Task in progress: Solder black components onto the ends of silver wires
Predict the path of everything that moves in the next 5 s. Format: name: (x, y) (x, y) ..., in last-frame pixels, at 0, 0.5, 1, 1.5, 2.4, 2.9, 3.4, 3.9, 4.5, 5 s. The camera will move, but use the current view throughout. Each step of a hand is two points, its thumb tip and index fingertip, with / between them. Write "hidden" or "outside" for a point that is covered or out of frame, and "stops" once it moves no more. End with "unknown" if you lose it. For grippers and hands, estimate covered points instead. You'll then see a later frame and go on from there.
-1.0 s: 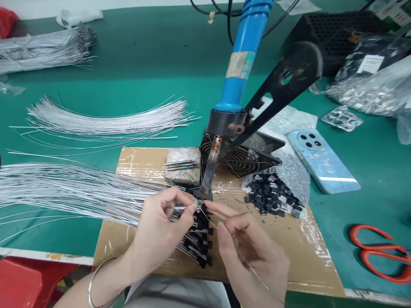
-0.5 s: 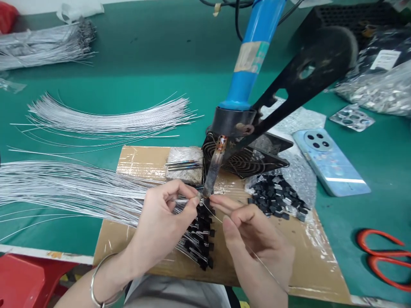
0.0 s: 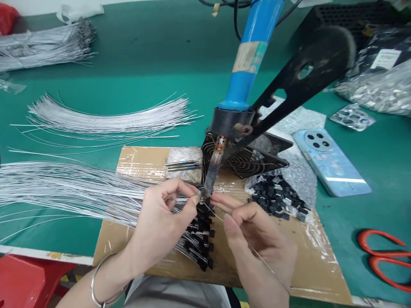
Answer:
thin solder wire: (248, 245) (250, 246) (249, 245) (247, 245) (246, 245) (245, 246) (244, 247) (240, 244) stops
right hand: (224, 212)/(229, 232) (223, 215)/(229, 233) (221, 214)/(227, 231) (220, 213)/(225, 231) (219, 215)/(225, 232) (218, 215)/(223, 230) (217, 214)/(222, 231) (217, 215)/(221, 231) (216, 215)/(219, 229) (214, 214)/(217, 227)

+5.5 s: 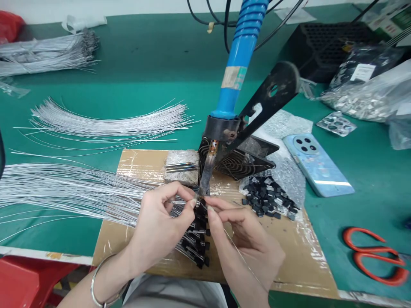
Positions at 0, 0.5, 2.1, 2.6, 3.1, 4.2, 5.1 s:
thin solder wire: (231, 240) (231, 241) (296, 242) (294, 242) (293, 240) (259, 290) (228, 258)
silver wires with black component: (177, 202) (177, 202) (155, 200) hidden hidden hidden hidden
few silver wires: hidden hidden hidden hidden (118, 116) (83, 202) (124, 224)
left hand: (192, 202)/(194, 209) (193, 202)/(194, 209) (148, 175)/(156, 172) (140, 140)/(145, 147) (118, 117)/(121, 122) (99, 209)/(89, 219) (142, 221)/(135, 231)
right hand: (209, 213)/(212, 225) (209, 214)/(211, 225) (282, 211)/(281, 221) (276, 208)/(279, 218) (270, 210)/(276, 219) (250, 249)/(230, 244) (199, 234)/(203, 251)

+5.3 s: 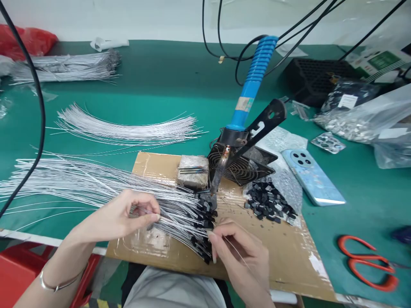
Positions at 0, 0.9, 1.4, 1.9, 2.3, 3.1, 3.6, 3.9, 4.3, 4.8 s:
thin solder wire: (235, 250) (243, 246) (241, 248) (240, 246) (237, 240) (237, 239) (238, 239) (239, 242) (246, 247) (247, 246)
left hand: (164, 218)/(160, 224) (206, 227)/(202, 239) (205, 220)/(203, 233) (205, 222)/(203, 235) (203, 223)/(201, 236) (205, 223)/(202, 236) (201, 222)/(201, 237) (204, 222)/(204, 238) (206, 221)/(202, 236) (207, 221)/(202, 236)
right hand: (210, 230)/(211, 248) (232, 225)/(212, 235) (213, 227)/(207, 233) (215, 228)/(207, 225) (212, 225)/(206, 226) (215, 228)/(207, 228) (215, 224)/(208, 229) (215, 225)/(207, 229) (225, 223)/(210, 221) (225, 223)/(212, 221)

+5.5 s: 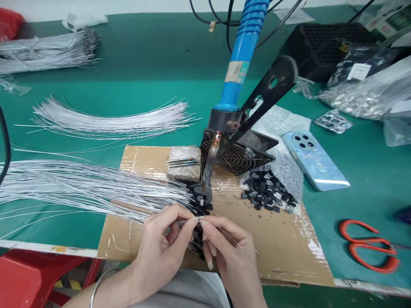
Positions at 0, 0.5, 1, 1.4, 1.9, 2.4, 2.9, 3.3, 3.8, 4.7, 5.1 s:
thin solder wire: (231, 238) (231, 238) (233, 236) (234, 238) (234, 239) (233, 239) (240, 241) (289, 240) (295, 246) (244, 256) (249, 246)
small black component: hidden hidden hidden hidden hidden hidden hidden (258, 206) (263, 213) (210, 224) (207, 222)
left hand: (193, 218)/(195, 232) (191, 220)/(195, 234) (192, 223)/(196, 236) (191, 220)/(194, 234) (192, 219)/(196, 232) (193, 220)/(197, 232) (194, 216)/(196, 230) (195, 216)/(199, 220) (195, 215)/(199, 220) (196, 217)/(196, 225) (200, 220)/(201, 229)
right hand: (204, 222)/(199, 223) (205, 222)/(200, 225) (208, 224)/(202, 231) (208, 224)/(200, 226) (208, 223)/(202, 226) (208, 222)/(202, 227) (225, 218)/(207, 218) (259, 206)/(263, 206) (264, 214)/(266, 214) (218, 230)/(213, 225) (214, 220)/(210, 221)

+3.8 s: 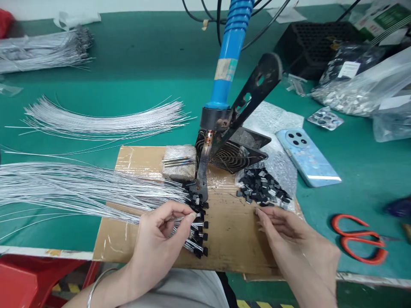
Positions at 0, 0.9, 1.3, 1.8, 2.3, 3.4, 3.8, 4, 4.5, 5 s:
thin solder wire: (289, 241) (239, 254) (243, 243) (243, 246) (234, 236) (231, 233) (232, 229) stops
few silver wires: (130, 217) (129, 216) (131, 215) (133, 213) (133, 213) (135, 203) stops
small black component: (258, 210) (205, 223) (202, 221) (201, 222) (198, 217) (196, 194) (197, 191) stops
left hand: (190, 215)/(194, 219) (191, 216)/(192, 224) (195, 219)/(196, 228) (197, 220)/(198, 230) (195, 215)/(194, 224) (193, 193)/(192, 201) (192, 190)/(192, 196) stops
right hand: (259, 212)/(261, 211) (213, 229)/(207, 223) (209, 218)/(205, 219) (206, 218)/(202, 217) (234, 223)/(216, 204) (212, 211)/(215, 223) (213, 206)/(216, 218) stops

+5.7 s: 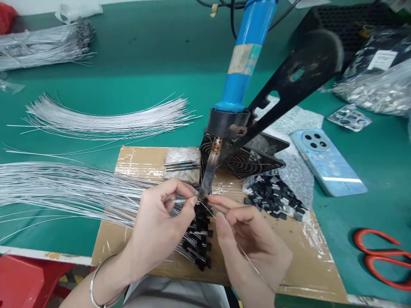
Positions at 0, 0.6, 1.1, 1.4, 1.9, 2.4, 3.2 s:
right hand: (216, 215)/(221, 230) (217, 215)/(220, 230) (215, 217)/(218, 230) (215, 217)/(218, 230) (215, 217)/(218, 229) (215, 217)/(215, 228) (211, 217)/(213, 226)

